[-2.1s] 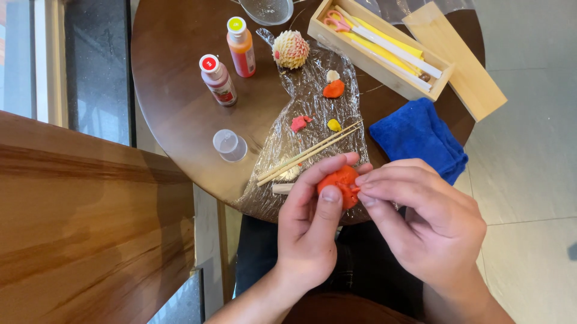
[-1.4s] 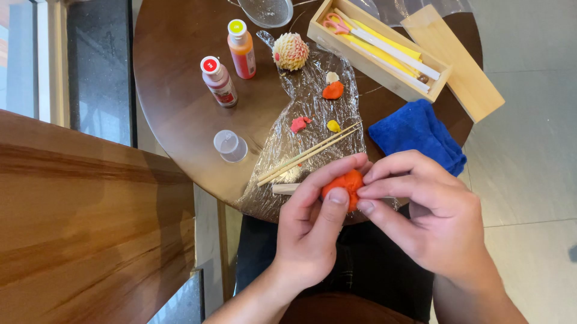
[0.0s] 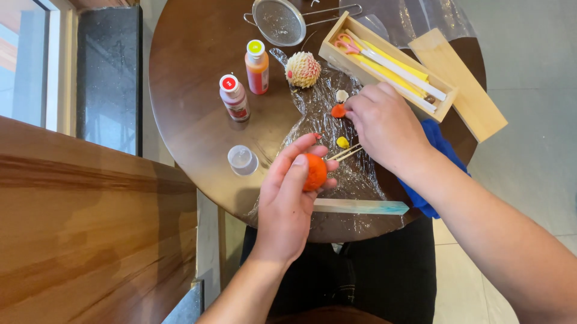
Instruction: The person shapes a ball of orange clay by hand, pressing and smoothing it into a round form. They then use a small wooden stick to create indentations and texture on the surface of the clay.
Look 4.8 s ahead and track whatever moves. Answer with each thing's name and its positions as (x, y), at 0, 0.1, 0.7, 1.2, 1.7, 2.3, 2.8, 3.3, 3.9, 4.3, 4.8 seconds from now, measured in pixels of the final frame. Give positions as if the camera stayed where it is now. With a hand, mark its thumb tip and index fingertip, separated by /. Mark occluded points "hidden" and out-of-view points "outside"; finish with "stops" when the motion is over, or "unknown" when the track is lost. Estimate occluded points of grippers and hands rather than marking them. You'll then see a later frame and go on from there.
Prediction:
large orange clay ball: (309, 172) (315, 167) (313, 131) (330, 166) (346, 180) (357, 189) (352, 190) (353, 187) (353, 188) (354, 193) (348, 186)
rough orange clay lump: (340, 111) (337, 115) (358, 130) stops
small pinch of orange clay: hidden hidden (358, 103) (369, 159) (369, 194) (369, 192) (361, 196) hidden hidden hidden hidden
left hand: (302, 160)/(314, 138) (308, 152)/(317, 132) (309, 121)/(307, 104) (318, 170)/(324, 131) (342, 197)/(335, 145) (357, 196)/(353, 155) (342, 196)/(347, 158) (347, 196)/(345, 153) (339, 192)/(343, 151) (352, 197)/(350, 155) (341, 189)/(341, 156)
right hand: (346, 115)/(347, 112) (348, 115)/(348, 112) (361, 108)/(361, 98) (383, 163)/(363, 146) (380, 190)/(371, 187) (372, 198)/(381, 193) (379, 207)/(395, 199) (367, 203)/(368, 185) (382, 204)/(373, 191) (367, 213)/(374, 203) (365, 214)/(363, 200)

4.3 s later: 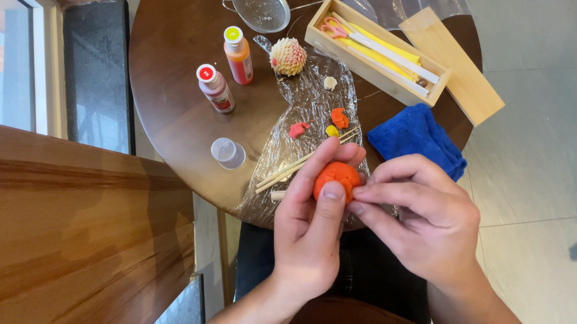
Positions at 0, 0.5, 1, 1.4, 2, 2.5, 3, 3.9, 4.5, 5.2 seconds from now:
large orange clay ball: (337, 184) (331, 177) (330, 180) (341, 188) (338, 189) (333, 190) (342, 197) (357, 197) (355, 195) (345, 186)
left hand: (333, 188)/(332, 145) (324, 180)/(324, 146) (326, 189)/(319, 145) (350, 211)/(326, 148) (350, 212)/(338, 151) (333, 222)/(332, 159) (354, 237)/(339, 175) (348, 221)/(346, 167) (350, 223)/(341, 171) (341, 208)/(337, 155)
right hand: (352, 204)/(358, 193) (349, 205)/(345, 190) (355, 204)/(364, 196) (360, 205)/(374, 191) (365, 194)/(372, 180) (368, 197)/(367, 181) (360, 219)/(361, 204) (384, 215)/(384, 198) (374, 220)/(389, 203) (365, 193)/(366, 176)

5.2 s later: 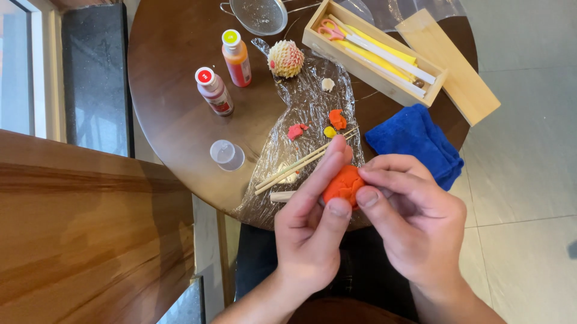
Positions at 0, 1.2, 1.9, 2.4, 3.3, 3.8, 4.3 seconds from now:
large orange clay ball: (344, 186) (330, 190) (330, 191) (321, 190) (320, 240) hidden hidden
left hand: (341, 208)/(337, 155) (318, 204)/(330, 168) (307, 200)/(322, 167) (310, 188)/(318, 149) (289, 184)/(325, 140) (298, 247)/(348, 180) (305, 262)/(350, 221)
right hand: (364, 193)/(366, 176) (356, 210)/(350, 191) (352, 205)/(352, 196) (381, 201)/(372, 142) (322, 267)/(285, 175) outside/(256, 287) outside/(280, 317)

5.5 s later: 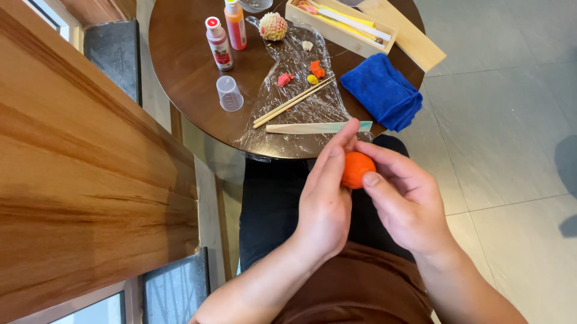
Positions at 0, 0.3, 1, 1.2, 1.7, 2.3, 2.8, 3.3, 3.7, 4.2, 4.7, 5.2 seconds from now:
large orange clay ball: (357, 170) (353, 178) (345, 171) (346, 183) (343, 183) (337, 180) (332, 177) (322, 175) (322, 174) (329, 180) (332, 177) (341, 189)
left hand: (333, 151)/(351, 126) (341, 153)/(360, 148) (324, 172)/(350, 146) (322, 179)/(359, 168) (322, 178)/(361, 170) (315, 172)/(357, 159) (311, 163)/(354, 155) (320, 156)/(336, 155) (314, 157)/(330, 158) (302, 170)/(327, 156) (303, 138)/(355, 121) (318, 138)/(374, 129)
right hand: (366, 180)/(362, 146) (359, 189)/(360, 160) (364, 193)/(366, 169) (363, 197)/(369, 182) (360, 210)/(361, 196) (351, 192)/(349, 180) (365, 192)/(348, 179) (362, 178)/(368, 167) (341, 192)/(343, 183) (349, 198)/(364, 163) (324, 216)/(344, 162) (328, 220)/(332, 170)

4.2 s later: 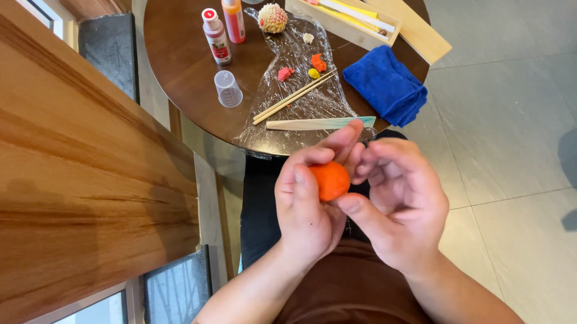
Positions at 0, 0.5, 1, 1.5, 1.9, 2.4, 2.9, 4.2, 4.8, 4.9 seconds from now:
large orange clay ball: (329, 181) (332, 177) (341, 189) (346, 192) (342, 191) (335, 184) (342, 163) (326, 176) (333, 184) (327, 186)
left hand: (300, 170)/(327, 156) (302, 136)/(355, 118) (316, 136)/(375, 126) (315, 136)/(375, 145) (316, 137)/(366, 141) (305, 136)/(344, 140) (314, 147)/(337, 122) (301, 145)/(337, 140) (320, 148)/(355, 118) (290, 140)/(322, 103)
right hand: (350, 199)/(365, 162) (324, 217)/(344, 162) (328, 222)/(332, 170) (330, 219)/(344, 175) (324, 224)/(341, 171) (331, 218)/(328, 169) (358, 166)/(345, 142) (337, 205)/(341, 156) (318, 192)/(306, 127) (305, 198)/(301, 133)

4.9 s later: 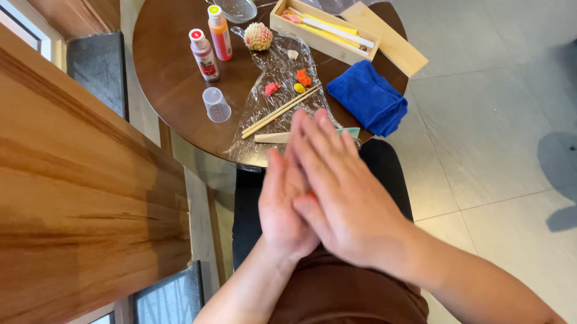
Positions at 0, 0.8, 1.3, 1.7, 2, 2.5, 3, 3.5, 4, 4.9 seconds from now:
large orange clay ball: (315, 195) (316, 191) (317, 189) (333, 177) (334, 185) (324, 196) (317, 203) (327, 204) (327, 212) (308, 192)
left hand: (277, 152)/(307, 116) (288, 208)/(280, 163) (289, 155)/(317, 151) (317, 179)/(317, 140) (351, 213)/(323, 151) (328, 218)/(325, 161) (303, 198)/(326, 189) (316, 227)/(332, 181) (319, 227)/(335, 204) (307, 183)/(317, 179)
right hand: (293, 207)/(287, 145) (374, 208)/(331, 145) (320, 205)/(314, 177) (358, 180)/(345, 151) (360, 187)/(343, 163) (345, 214)/(336, 182) (342, 221)/(342, 186) (343, 220)/(355, 198) (348, 222)/(351, 212) (337, 208)/(335, 196)

